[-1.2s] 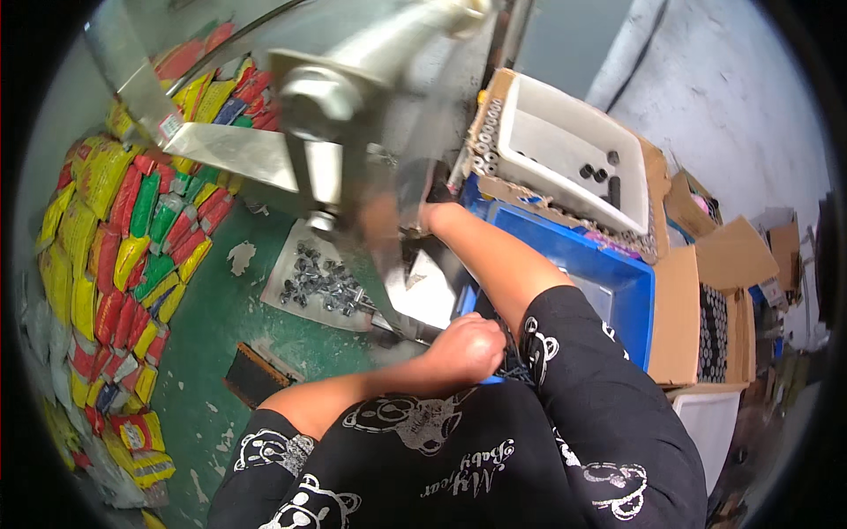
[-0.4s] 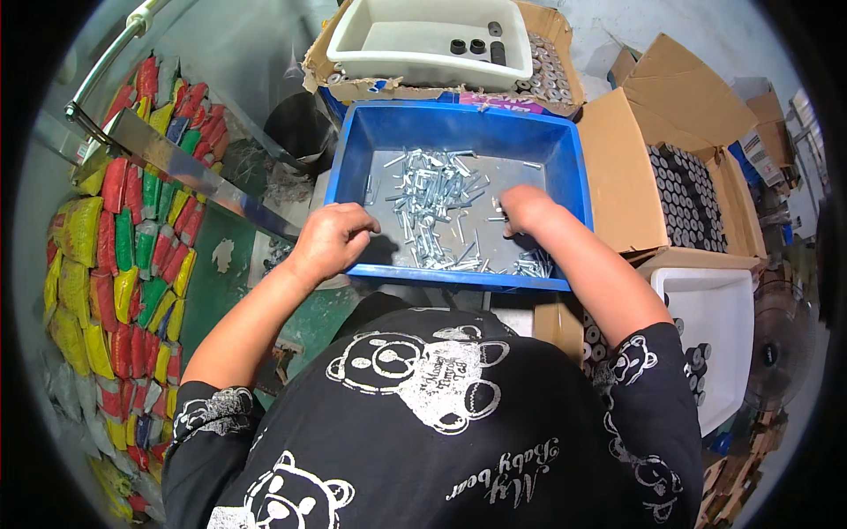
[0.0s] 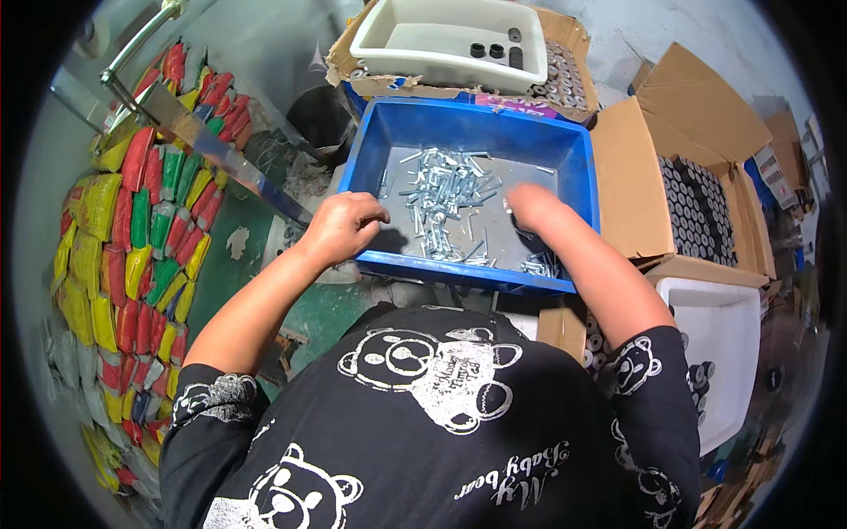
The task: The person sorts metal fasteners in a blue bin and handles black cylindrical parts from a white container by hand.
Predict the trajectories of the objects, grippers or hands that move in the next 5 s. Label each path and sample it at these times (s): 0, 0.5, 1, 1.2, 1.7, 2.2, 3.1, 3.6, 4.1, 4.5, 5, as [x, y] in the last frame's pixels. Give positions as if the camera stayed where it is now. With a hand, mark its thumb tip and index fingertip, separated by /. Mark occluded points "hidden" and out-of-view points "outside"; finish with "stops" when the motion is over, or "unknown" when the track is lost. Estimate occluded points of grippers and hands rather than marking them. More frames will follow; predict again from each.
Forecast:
small bunch of silver metal fasteners: [508, 206] [512, 208] [448, 166] [423, 151] [465, 195] [510, 205] hidden hidden hidden hidden hidden
left hand: [375, 223]/[382, 218] [380, 224]/[386, 219] [387, 228]/[392, 223] [389, 229]/[392, 224] [390, 231]/[393, 228] [391, 232]/[395, 230] [398, 242]/[398, 237] [398, 235]/[395, 235] [381, 227]/[387, 225] [372, 222]/[383, 221] [370, 225]/[379, 222]
right hand: [519, 218]/[518, 212] [525, 236]/[525, 226] [465, 184]/[469, 182] [421, 151]/[427, 154] [464, 205]/[478, 205] [508, 203]/[520, 217] [518, 192]/[520, 189] [337, 110]/[341, 117] [514, 187]/[503, 180] [701, 356]/[699, 353] [730, 321]/[724, 319]

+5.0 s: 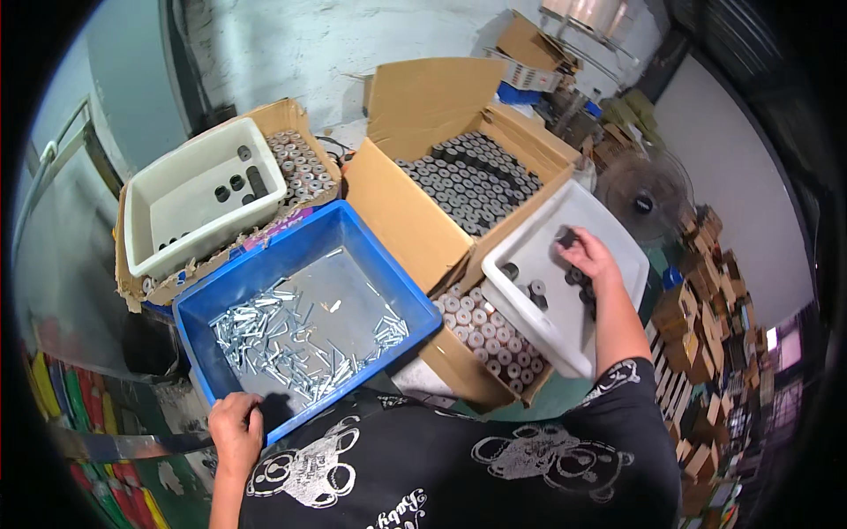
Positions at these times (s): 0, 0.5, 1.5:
left hand: [252, 410]/[256, 403] [258, 415]/[259, 406] [272, 408]/[273, 401]
right hand: [565, 223]/[559, 226] [449, 159]/[451, 149] [245, 156]/[248, 157]

